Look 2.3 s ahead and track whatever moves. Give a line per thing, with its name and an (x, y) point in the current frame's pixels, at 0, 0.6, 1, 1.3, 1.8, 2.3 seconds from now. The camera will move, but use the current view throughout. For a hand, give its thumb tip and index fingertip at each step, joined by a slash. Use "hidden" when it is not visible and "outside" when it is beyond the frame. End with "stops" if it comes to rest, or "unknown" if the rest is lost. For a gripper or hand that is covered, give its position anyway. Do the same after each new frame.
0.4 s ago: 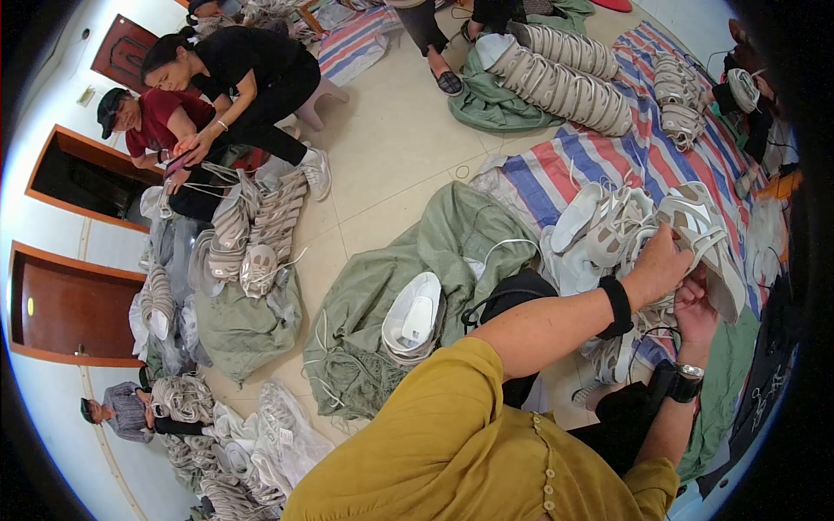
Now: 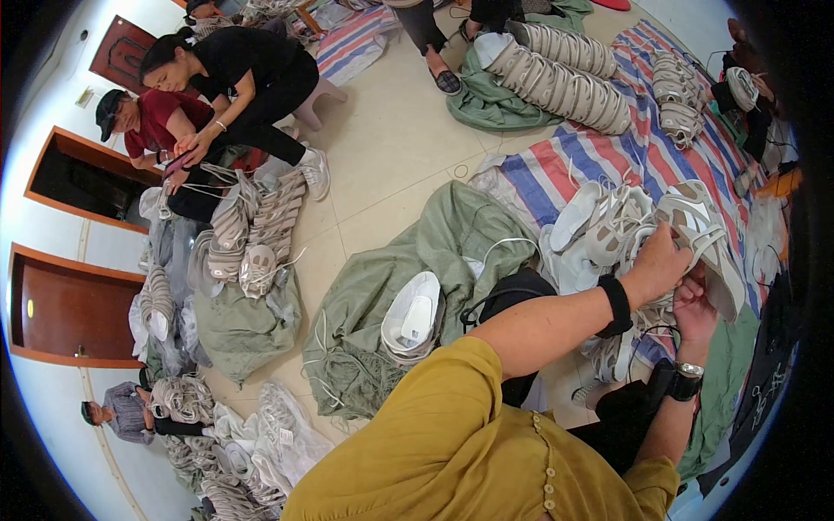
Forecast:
right hand: (714, 280)/(702, 257) (714, 280)/(702, 258) (713, 280)/(702, 258) (714, 280)/(702, 257) (713, 280)/(701, 258) (726, 284)/(716, 267)

